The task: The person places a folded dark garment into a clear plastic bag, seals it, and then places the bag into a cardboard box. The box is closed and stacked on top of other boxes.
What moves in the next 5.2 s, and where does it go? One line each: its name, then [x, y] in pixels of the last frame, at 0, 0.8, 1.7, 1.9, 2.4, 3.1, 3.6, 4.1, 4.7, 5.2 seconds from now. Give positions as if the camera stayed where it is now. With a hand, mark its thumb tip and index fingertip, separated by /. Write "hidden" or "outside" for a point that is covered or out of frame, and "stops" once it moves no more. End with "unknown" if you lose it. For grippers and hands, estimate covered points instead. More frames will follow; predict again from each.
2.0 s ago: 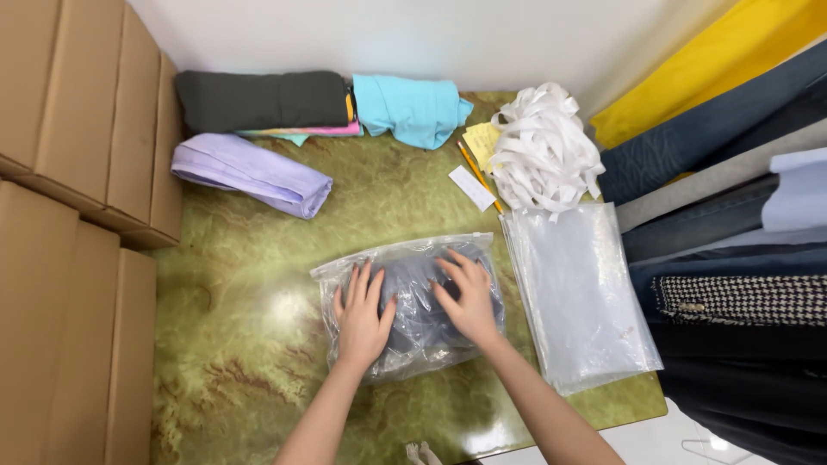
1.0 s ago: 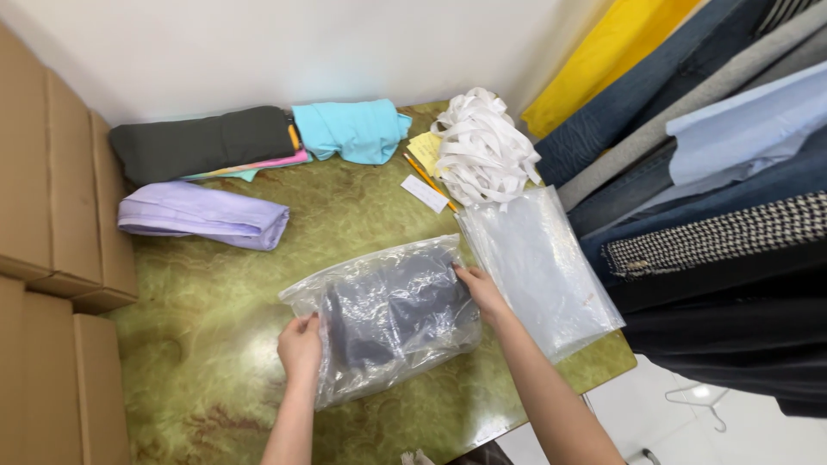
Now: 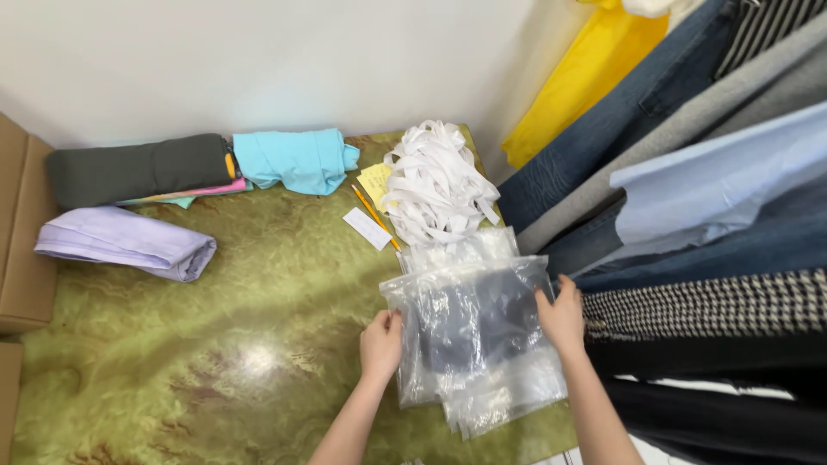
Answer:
small white paper label: [367, 229] [367, 229] [363, 232] [361, 232] [352, 231] [380, 184] [364, 191] stops
left hand: [401, 313]/[402, 317] [316, 322]/[290, 301] [313, 322]/[287, 301] [313, 323]/[288, 302] [312, 323]/[287, 301] [312, 324]/[286, 302] [307, 329]/[286, 306] [150, 403]/[112, 383] [167, 399]/[114, 381] [141, 393]/[132, 375]
right hand: [539, 289]/[561, 279] [368, 242]/[377, 224] [361, 241]/[375, 234] [361, 242]/[371, 237] [355, 246]/[363, 233] [374, 197]/[385, 177] [285, 242]/[285, 215] [151, 301]/[128, 277] outside outside

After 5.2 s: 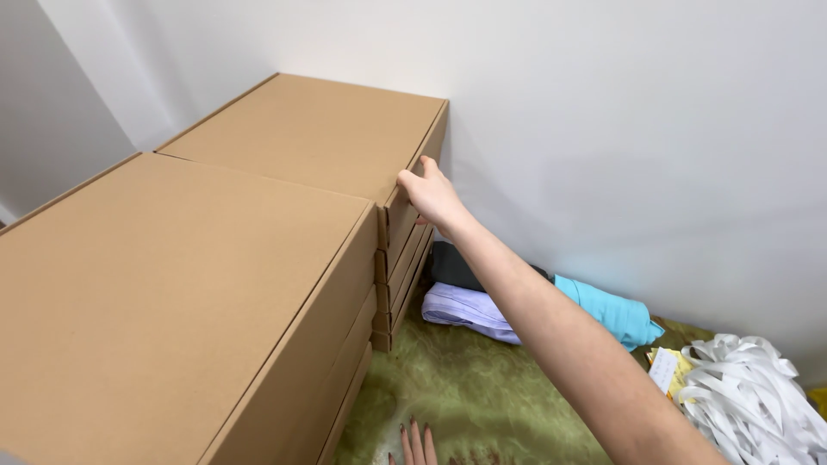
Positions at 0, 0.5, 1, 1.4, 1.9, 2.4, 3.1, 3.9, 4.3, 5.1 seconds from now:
brown cardboard mailer box: [317, 139] [315, 138] [319, 141] [332, 140] [363, 150] [379, 151] [679, 336] [500, 442] [506, 435] [514, 435]
left hand: [426, 446]/[427, 426] [449, 463]/[424, 427] [432, 430]/[410, 401] [437, 448]/[404, 410] [439, 447]/[403, 412] [441, 448]/[407, 411] [416, 433]/[408, 417] outside outside outside
right hand: [405, 179]/[422, 157] [398, 175]/[410, 176] [402, 184]/[404, 206] [423, 185]/[422, 209] [458, 185]/[469, 190] [464, 185]/[461, 193] outside outside outside outside

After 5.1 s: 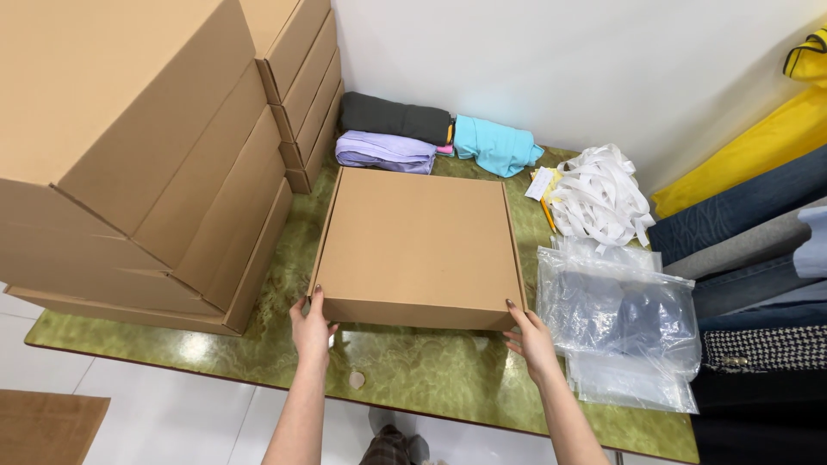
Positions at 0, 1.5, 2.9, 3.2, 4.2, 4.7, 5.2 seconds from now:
dark garment in clear plastic bag: [618, 314] [618, 314] [618, 314] [615, 304] [628, 314] [620, 259] [438, 205]
brown cardboard mailer box: [420, 243] [434, 161] stops
left hand: [320, 286]/[304, 302] [354, 8]/outside [569, 266]/[559, 254] [590, 287]/[545, 273] [591, 284]/[587, 287] [546, 229]/[543, 237] [381, 192]/[378, 195]
right hand: [507, 299]/[528, 313] [560, 27]/outside [661, 303]/[665, 296] [697, 308]/[721, 316] [698, 324]/[699, 324] [707, 265]/[713, 277] [506, 202]/[509, 202]

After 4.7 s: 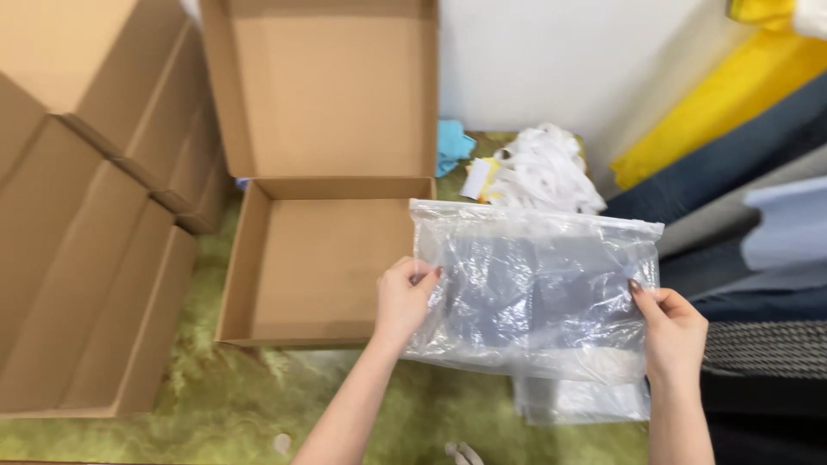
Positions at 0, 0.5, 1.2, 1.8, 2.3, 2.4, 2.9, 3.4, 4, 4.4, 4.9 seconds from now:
dark garment in clear plastic bag: [534, 291] [332, 238] [323, 247] [323, 247] [323, 247] [323, 247] hidden hidden hidden hidden hidden
brown cardboard mailer box: [333, 194] [333, 194] [333, 194] [335, 174] [332, 197] [337, 209] [316, 272] [330, 285] [321, 273] [324, 275] [280, 284]
left hand: [438, 271]/[435, 283] [268, 236]/[267, 239] [210, 115]/[184, 100] [213, 107]/[219, 124] [206, 184]/[190, 155] [225, 204]/[223, 190] [169, 341]/[139, 292] [198, 415]/[199, 369] [260, 331]/[252, 301] [226, 323]/[195, 289] [63, 297]/[99, 258]
right hand: [634, 286]/[641, 301] [414, 227]/[417, 226] [410, 113]/[446, 80] [436, 105]/[437, 124] [428, 179]/[431, 191] [426, 195]/[431, 199] [448, 316]/[463, 257] [444, 402]/[442, 342] [347, 342]/[358, 304] [394, 324]/[440, 294] [461, 290]/[462, 257]

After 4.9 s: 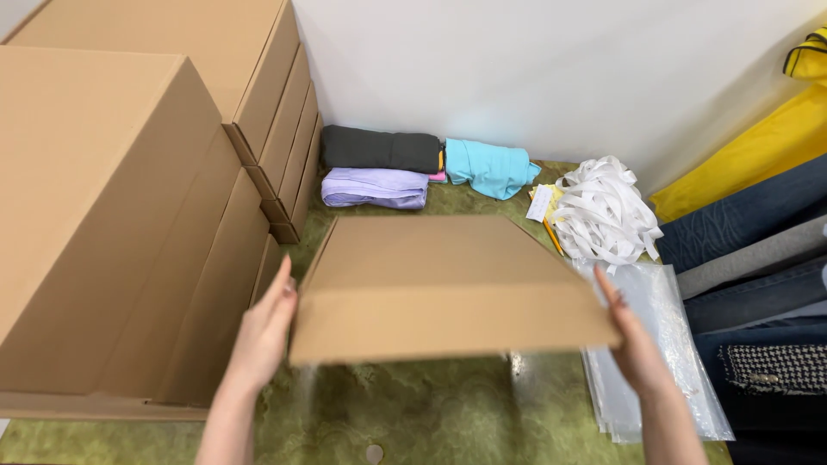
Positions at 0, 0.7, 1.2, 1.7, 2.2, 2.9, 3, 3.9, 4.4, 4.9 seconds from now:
brown cardboard mailer box: [437, 287] [465, 263] [465, 258] [464, 258] [461, 261] [452, 259] [452, 264] [432, 303] stops
left hand: [290, 287]/[285, 256] [320, 240]/[318, 236] [322, 246]/[314, 232] [353, 236]/[303, 151] [399, 131]/[383, 125] [352, 201]/[340, 199] [354, 209]/[344, 208] [375, 364]/[347, 335] [415, 297]/[400, 266] [363, 308]/[332, 280]
right hand: [621, 295]/[595, 269] [628, 222]/[619, 254] [622, 232]/[615, 252] [597, 221]/[605, 193] [518, 135]/[521, 110] [551, 198]/[568, 190] [550, 207]/[574, 188] [481, 383]/[507, 338] [433, 304]/[445, 271] [504, 315]/[553, 295]

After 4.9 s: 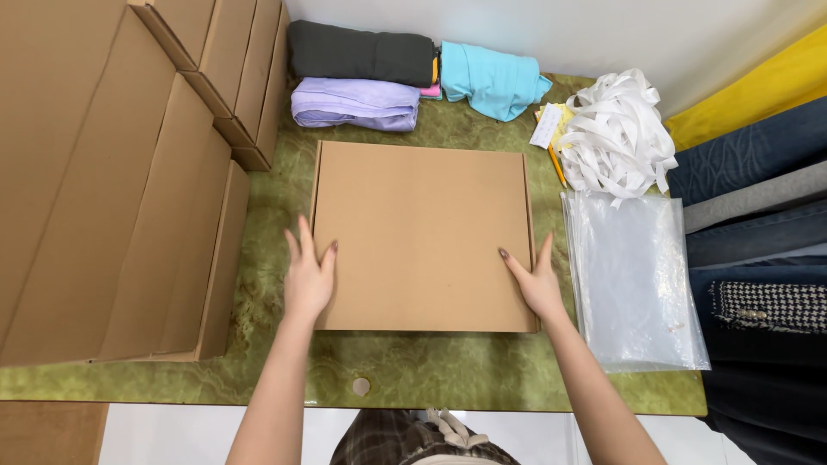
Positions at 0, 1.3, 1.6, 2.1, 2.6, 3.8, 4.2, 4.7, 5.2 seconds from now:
brown cardboard mailer box: [424, 238] [547, 198] [516, 67] outside outside outside stops
left hand: [341, 244]/[303, 212] outside/[289, 346] unknown
right hand: [497, 252]/[551, 229] outside/[806, 350] outside unknown

